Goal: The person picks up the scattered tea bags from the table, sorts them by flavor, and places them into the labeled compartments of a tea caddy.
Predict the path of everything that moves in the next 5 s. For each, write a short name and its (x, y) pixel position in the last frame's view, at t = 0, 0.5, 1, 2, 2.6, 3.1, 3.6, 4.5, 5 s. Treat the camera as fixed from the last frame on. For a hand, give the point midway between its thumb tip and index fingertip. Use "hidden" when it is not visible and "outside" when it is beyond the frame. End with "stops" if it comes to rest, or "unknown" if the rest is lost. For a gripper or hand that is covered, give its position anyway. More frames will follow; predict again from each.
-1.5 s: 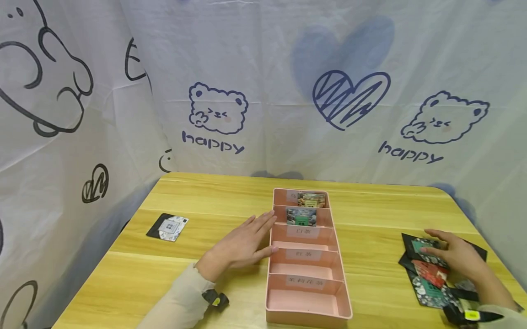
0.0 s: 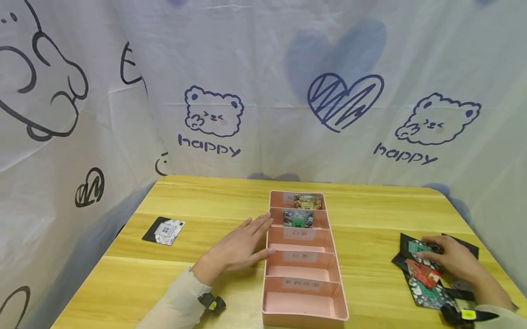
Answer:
teal and black tea bag: (421, 250) (421, 251) (422, 249) (414, 243) (405, 239) (398, 237) (390, 238) (367, 245) (352, 259)
right hand: (408, 241) (410, 245) (409, 244) (401, 230) (402, 225) (397, 221) (389, 218) (367, 224) (350, 235)

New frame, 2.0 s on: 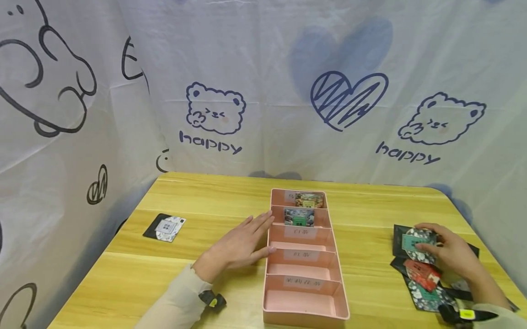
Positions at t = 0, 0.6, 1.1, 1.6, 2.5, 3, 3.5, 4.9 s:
teal and black tea bag: (415, 243) (406, 239) (399, 237) (391, 238) (369, 245) (354, 259) (332, 273) (323, 291)
right hand: (403, 230) (403, 225) (399, 221) (391, 218) (369, 224) (351, 235) (329, 247) (313, 263)

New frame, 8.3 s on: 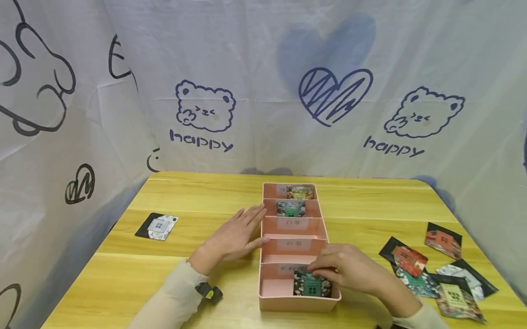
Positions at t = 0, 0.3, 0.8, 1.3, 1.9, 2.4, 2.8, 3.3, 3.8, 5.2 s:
bright red and black tea bag: (405, 257) (405, 257) (405, 257) (405, 257) (405, 257) (405, 257) (405, 257) (395, 255) (396, 255) (392, 249)
right hand: (306, 267) (306, 262) (310, 254) (336, 240) (367, 231) (386, 234) (391, 240) (396, 246) (396, 247) (388, 244)

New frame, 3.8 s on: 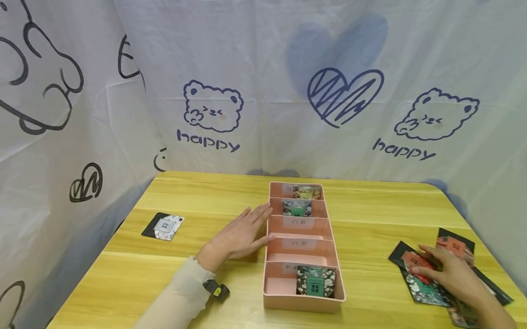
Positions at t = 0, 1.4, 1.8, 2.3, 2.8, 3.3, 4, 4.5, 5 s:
bright red and black tea bag: (413, 262) (409, 256) (407, 254) (403, 247) (388, 239) (368, 225) (340, 227) (324, 231) (317, 242)
right hand: (405, 252) (398, 249) (398, 244) (401, 231) (390, 221) (366, 206) (334, 205) (316, 210) (306, 219)

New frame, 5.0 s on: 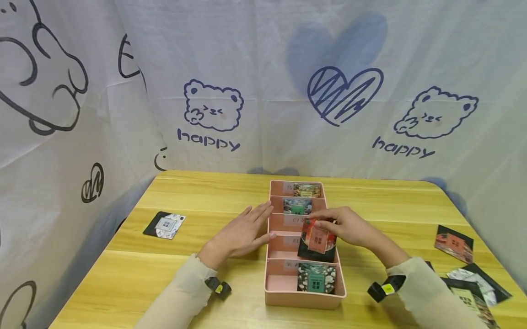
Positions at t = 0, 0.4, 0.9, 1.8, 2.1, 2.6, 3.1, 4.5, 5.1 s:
right hand: (307, 217) (305, 221) (304, 231) (318, 221) (334, 217) (363, 213) (386, 213) (439, 225) (445, 231)

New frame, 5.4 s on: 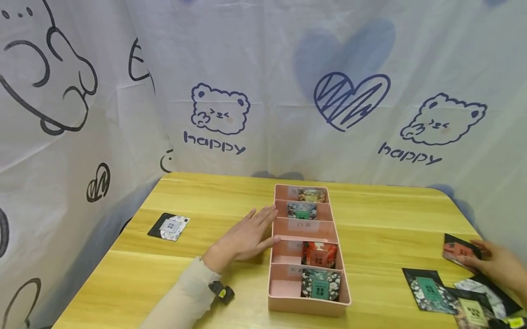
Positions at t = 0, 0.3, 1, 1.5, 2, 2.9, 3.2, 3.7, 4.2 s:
salmon red and black tea bag: (461, 252) (455, 251) hidden hidden (444, 240) (439, 233) (435, 230) (414, 223) (383, 222)

